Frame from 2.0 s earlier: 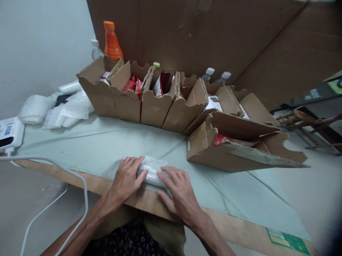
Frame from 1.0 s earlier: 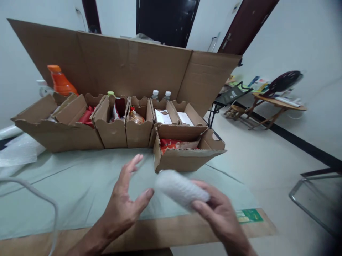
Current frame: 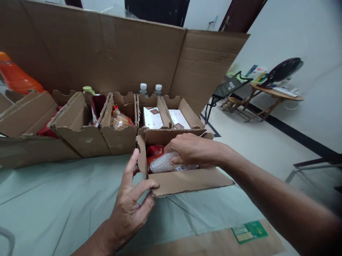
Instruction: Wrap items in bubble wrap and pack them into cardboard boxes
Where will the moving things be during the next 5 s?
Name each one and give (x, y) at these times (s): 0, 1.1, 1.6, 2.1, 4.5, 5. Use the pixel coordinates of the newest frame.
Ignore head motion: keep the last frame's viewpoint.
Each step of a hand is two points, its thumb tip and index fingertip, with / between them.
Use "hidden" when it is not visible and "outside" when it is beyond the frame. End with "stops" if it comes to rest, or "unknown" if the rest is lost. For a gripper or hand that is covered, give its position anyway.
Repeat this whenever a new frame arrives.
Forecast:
bubble wrap roll: (170, 164) (157, 166) (131, 212) stops
cardboard box with snack packets: (181, 165) (180, 164) (178, 160) (164, 200) (116, 203) (89, 205)
left hand: (146, 188)/(158, 186) (146, 185)/(158, 185) (143, 180)/(130, 153) (122, 227)/(122, 201) (52, 254)/(59, 215) outside/(49, 252)
right hand: (175, 157)/(172, 161) (162, 165)/(157, 164) (227, 171)/(228, 158) (191, 222)/(190, 219) (155, 222)/(161, 199) (137, 235)/(141, 230)

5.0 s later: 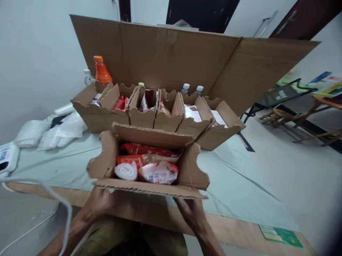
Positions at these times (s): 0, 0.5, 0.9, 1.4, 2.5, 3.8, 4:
cardboard box with snack packets: (149, 167) (181, 178) (193, 180) (253, 188) (249, 139) (253, 138) (253, 138)
cardboard box with white carton: (222, 123) (222, 123) (222, 123) (222, 123) (222, 123) (277, 239) (260, 221)
left hand: (121, 191)/(123, 188) (154, 212)/(152, 186) (167, 219)/(156, 188) (207, 242)/(221, 216) (175, 186)/(183, 179) (198, 196)/(193, 166) (204, 201)/(201, 171)
right hand: (178, 200)/(178, 200) (206, 195)/(206, 195) (234, 201)/(223, 180) (297, 212)/(292, 194) (245, 157)/(246, 152) unknown

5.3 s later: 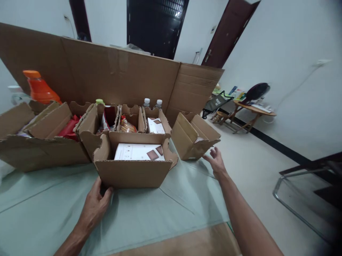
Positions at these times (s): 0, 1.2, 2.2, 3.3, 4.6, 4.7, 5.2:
cardboard box with white carton: (136, 161) (139, 161) (138, 151) stops
bubble wrap sheet: hidden hidden hidden outside (63, 243) (63, 244) (67, 233)
left hand: (111, 185)/(110, 175) (113, 184)/(110, 176) (49, 223)/(50, 195) (16, 241)/(19, 224) (44, 221)/(36, 197) outside/(35, 226) outside/(53, 224)
right hand: (201, 152)/(210, 144) (198, 156)/(199, 154) unknown

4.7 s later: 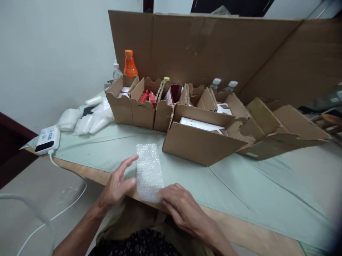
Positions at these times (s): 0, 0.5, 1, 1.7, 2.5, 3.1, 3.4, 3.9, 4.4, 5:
bubble wrap sheet: (149, 172) (147, 168) (145, 169) (146, 171) (145, 175) (170, 192) (234, 129) (187, 119) (179, 124) (178, 129)
left hand: (137, 176)/(135, 155) (138, 177)/(138, 160) (136, 187)/(141, 175) (136, 179)/(140, 169) (146, 180)/(147, 174) (165, 196)/(172, 183) (169, 151)/(161, 132) (172, 157)/(167, 138) (171, 158)/(168, 138) (171, 155)/(165, 137)
right hand: (165, 198)/(154, 201) (160, 181)/(154, 177) (153, 184)/(147, 181) (155, 180)/(150, 175) (154, 182)/(150, 177) (179, 193)/(178, 187) (242, 130)/(239, 124) (190, 114)/(190, 110) (180, 120)/(178, 125) (251, 145)/(247, 145)

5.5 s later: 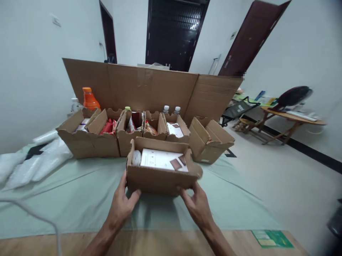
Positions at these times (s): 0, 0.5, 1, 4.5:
cardboard box with white carton: (161, 169) (172, 181) (166, 202) (209, 171)
left hand: (136, 188)/(128, 171) (133, 199)/(127, 179) (133, 209)/(124, 189) (202, 219)/(188, 176)
right hand: (178, 185)/(179, 180) (188, 207)/(191, 196) outside/(212, 209) (207, 187)/(201, 182)

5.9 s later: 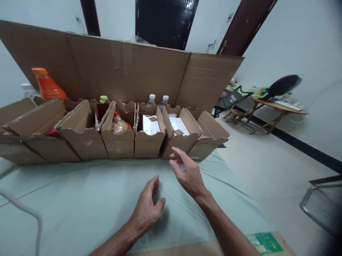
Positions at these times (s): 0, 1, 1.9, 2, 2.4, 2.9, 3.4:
cardboard box with white carton: (149, 132) (201, 233) (145, 164) (144, 164) (158, 160) (166, 148) (166, 148)
left hand: (162, 199)/(158, 178) outside/(127, 211) (104, 196)/(99, 172) (103, 194)/(99, 172) (117, 193)/(112, 164) (56, 220)/(62, 198) (59, 232)/(62, 206)

